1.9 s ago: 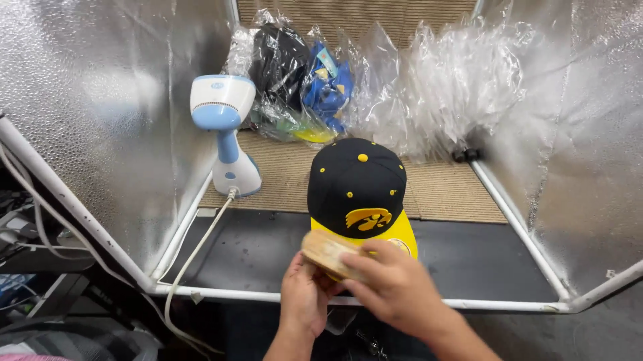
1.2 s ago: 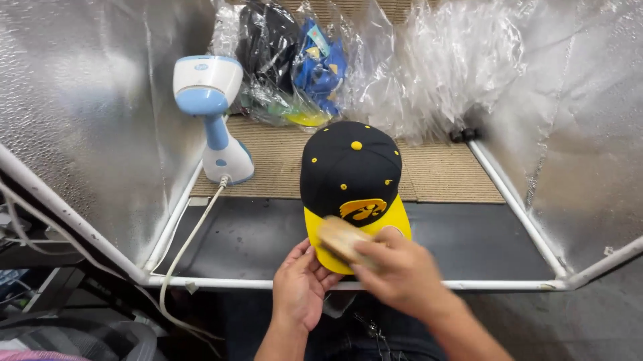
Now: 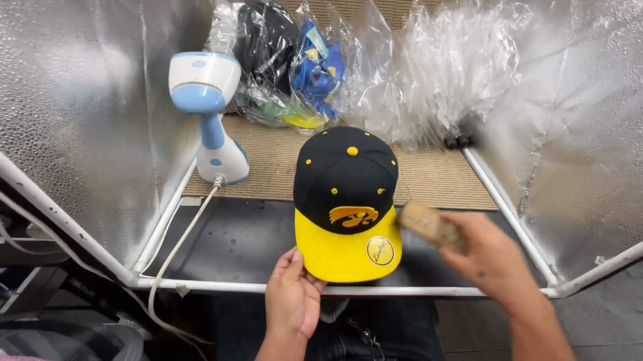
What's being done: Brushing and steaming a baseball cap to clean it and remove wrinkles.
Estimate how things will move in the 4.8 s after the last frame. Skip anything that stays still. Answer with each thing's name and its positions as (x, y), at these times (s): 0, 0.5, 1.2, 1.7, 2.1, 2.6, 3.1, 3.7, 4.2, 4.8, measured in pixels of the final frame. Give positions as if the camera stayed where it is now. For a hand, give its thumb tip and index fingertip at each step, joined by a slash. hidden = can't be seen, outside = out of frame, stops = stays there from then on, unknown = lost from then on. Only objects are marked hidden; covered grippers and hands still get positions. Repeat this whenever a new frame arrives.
black and yellow baseball cap: (347, 205) (344, 207) (346, 209) (362, 205) (348, 208) (350, 207) (374, 191) stops
wooden bristle brush: (432, 227) (429, 192) (406, 165) (329, 167) (276, 182) (287, 159) (310, 210) (295, 185) (333, 172) (302, 176)
left hand: (295, 252)/(302, 242) (316, 250)/(317, 238) (320, 255)/(297, 236) (344, 169)/(311, 138) (289, 194)/(277, 172) (287, 160)/(286, 166) (303, 210)/(295, 197) (303, 195)/(290, 180) (340, 202)/(325, 177) (309, 199)/(300, 172)
right hand: (445, 253)/(444, 216) (444, 221)/(446, 196) (415, 163)/(411, 162) (338, 227)/(351, 187) (370, 189)/(378, 162) (378, 192)/(381, 167) (398, 144)/(391, 137) (380, 141)/(387, 133) (385, 147)/(381, 134) (383, 148)/(381, 135)

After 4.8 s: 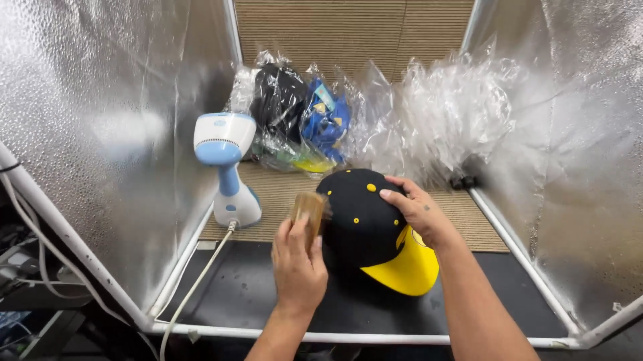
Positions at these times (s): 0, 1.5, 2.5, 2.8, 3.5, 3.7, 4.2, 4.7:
black and yellow baseball cap: (374, 230) (366, 245) (366, 254) (355, 254) (349, 255) (349, 254) (351, 251) (351, 248)
wooden bristle brush: (308, 220) (289, 209) (355, 189) (393, 178) (470, 242) (474, 246) (471, 240) (471, 240)
left hand: (316, 241)/(306, 216) (295, 227)/(287, 214) (345, 284)/(333, 281) (319, 277)/(306, 258) (308, 273)/(299, 253) (307, 271)/(299, 251) (315, 218)/(295, 226) (313, 213)/(298, 222)
right hand: (383, 193)/(383, 180) (384, 199)/(393, 192) (354, 208)/(350, 198) (402, 184)/(402, 177) (483, 241)/(478, 243) (492, 229)/(492, 227) (391, 216)/(389, 220) (384, 211)/(389, 222)

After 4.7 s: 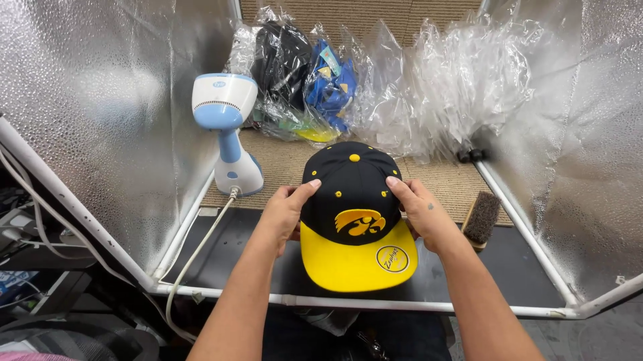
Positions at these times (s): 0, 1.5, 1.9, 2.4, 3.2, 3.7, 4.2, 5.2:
black and yellow baseball cap: (355, 217) (354, 216) (353, 214) (358, 213) (362, 175) (363, 175) (366, 220) (366, 248)
left hand: (317, 180)/(301, 189) (335, 159)/(321, 135) (338, 158)/(324, 133) (328, 164)/(304, 172) (335, 141)/(313, 152) (328, 147)/(295, 133) (361, 205)/(360, 192) (333, 167)/(327, 154)
right hand: (391, 180)/(394, 192) (380, 178)/(377, 139) (376, 176)/(376, 138) (380, 165)/(395, 162) (383, 138)/(395, 138) (400, 132)/(401, 130) (406, 162)/(403, 172) (443, 208)/(397, 191)

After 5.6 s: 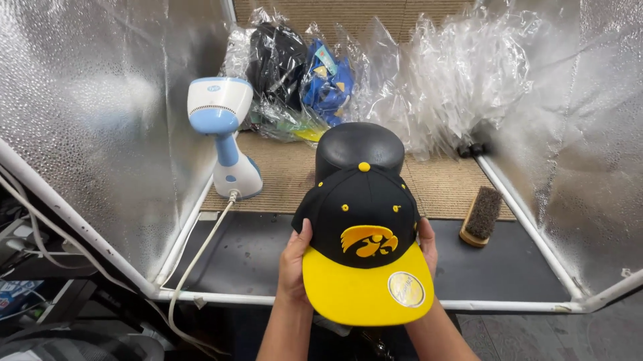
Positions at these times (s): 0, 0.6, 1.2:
black and yellow baseball cap: (363, 244) (371, 249) (356, 270)
left hand: (304, 220)/(324, 211) (306, 229)/(315, 214) (298, 200)/(305, 195)
right hand: (434, 216)/(392, 201) (438, 209)/(396, 197) (421, 228)/(388, 221)

